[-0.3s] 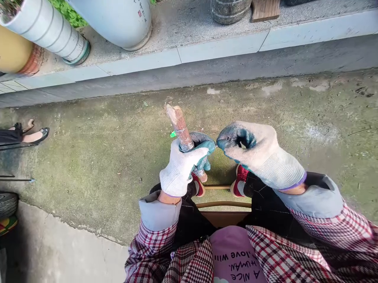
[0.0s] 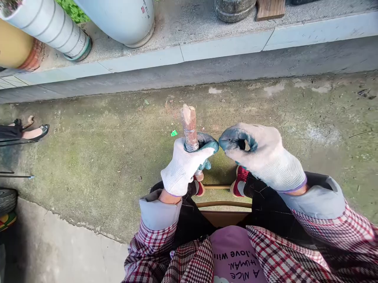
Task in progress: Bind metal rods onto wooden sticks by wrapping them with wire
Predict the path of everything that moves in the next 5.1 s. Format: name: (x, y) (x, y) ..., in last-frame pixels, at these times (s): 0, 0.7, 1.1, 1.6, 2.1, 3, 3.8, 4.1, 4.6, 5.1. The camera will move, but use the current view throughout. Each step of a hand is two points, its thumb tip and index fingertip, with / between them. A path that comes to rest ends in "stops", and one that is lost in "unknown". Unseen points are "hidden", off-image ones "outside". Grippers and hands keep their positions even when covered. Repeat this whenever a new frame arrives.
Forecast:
thick wire-wrapped wooden stick: (192, 144) (204, 154) (191, 148) (188, 151) (189, 151) (192, 152) (206, 160) (205, 151) (192, 147) (209, 163)
left hand: (217, 147)/(212, 147) (212, 153)/(211, 143) (215, 150)/(210, 151) (208, 152)/(203, 157) unknown
right hand: (226, 147)/(226, 148) (230, 145)/(228, 143) (226, 152)/(225, 152) (223, 153)/(217, 152) (220, 148)/(220, 149) (221, 153)/(218, 150) (227, 149)/(225, 150) (228, 150)/(227, 150) (228, 148)/(222, 144) (227, 152)/(224, 152)

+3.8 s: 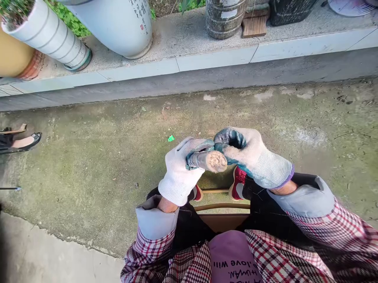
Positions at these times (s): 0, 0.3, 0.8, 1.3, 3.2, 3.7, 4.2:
thick wire-wrapped wooden stick: (202, 160) (201, 153) (189, 149) (205, 163) (192, 231) (199, 237) (203, 232)
left hand: (208, 154)/(209, 147) (213, 154)/(207, 148) (210, 147)/(206, 147) (211, 158)/(209, 152) (200, 241)/(194, 237) (205, 250)/(201, 246) (210, 244)/(205, 240)
right hand: (221, 150)/(219, 150) (222, 150)/(221, 150) (222, 148)/(216, 145) (222, 152)/(219, 153) (219, 233)/(221, 233) (217, 242)/(223, 241) (223, 229)/(229, 231)

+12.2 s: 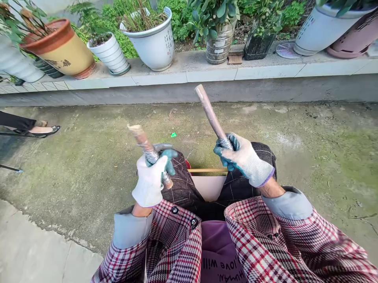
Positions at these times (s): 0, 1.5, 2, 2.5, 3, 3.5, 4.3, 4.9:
thick wire-wrapped wooden stick: (151, 156) hidden (167, 152) (174, 144) (175, 150) (151, 147) (118, 154) (92, 159)
thin wire-wrapped stick: (215, 123) (193, 131) (204, 135) (213, 139) (221, 142) (205, 157) (212, 146) (232, 142)
thin binding wire: hidden hidden hidden hidden (201, 132) (194, 132) (200, 120) (227, 104)
right hand: (215, 149)/(220, 146) (218, 165)/(208, 158) (250, 116)/(235, 121) (199, 153)/(200, 149) (214, 124)/(215, 126) (216, 126)/(217, 126) (260, 109)/(254, 104) (297, 85)/(292, 80)

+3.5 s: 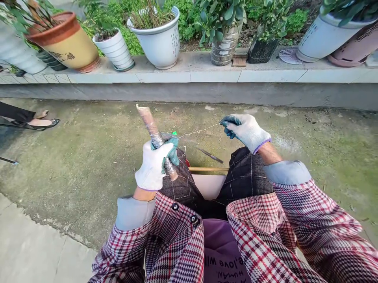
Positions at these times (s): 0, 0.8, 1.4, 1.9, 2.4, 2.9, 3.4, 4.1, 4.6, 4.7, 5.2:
thick wire-wrapped wooden stick: (158, 142) (124, 148) (98, 152) (139, 142) (179, 150) (182, 152) (141, 144) (182, 155) (200, 164) (183, 157) (180, 154)
thin wire-wrapped stick: (209, 155) (215, 145) (234, 142) (249, 140) stops
thin binding wire: (199, 130) (203, 119) (232, 105) (217, 130) (202, 155) (202, 145) (202, 136) hidden hidden hidden hidden
right hand: (220, 125)/(221, 125) (263, 111)/(257, 106) (300, 90)/(295, 85) (254, 126)/(247, 119) (211, 160)/(211, 164) (228, 155)/(228, 157) (253, 143)/(251, 147) (194, 160)/(189, 154) (215, 156)/(215, 160) (209, 164)/(209, 168) (212, 153)/(208, 154)

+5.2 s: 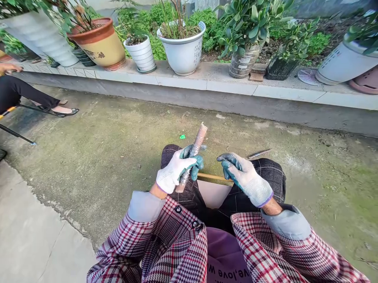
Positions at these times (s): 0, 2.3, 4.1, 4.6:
thick wire-wrapped wooden stick: (192, 158) (195, 157) (212, 178) hidden
left hand: (199, 160)/(203, 150) (199, 166)/(201, 162) (208, 176)/(207, 169) unknown
right hand: (224, 162)/(218, 162) (215, 181)/(211, 183) (225, 165)/(224, 169) (229, 163)/(226, 166)

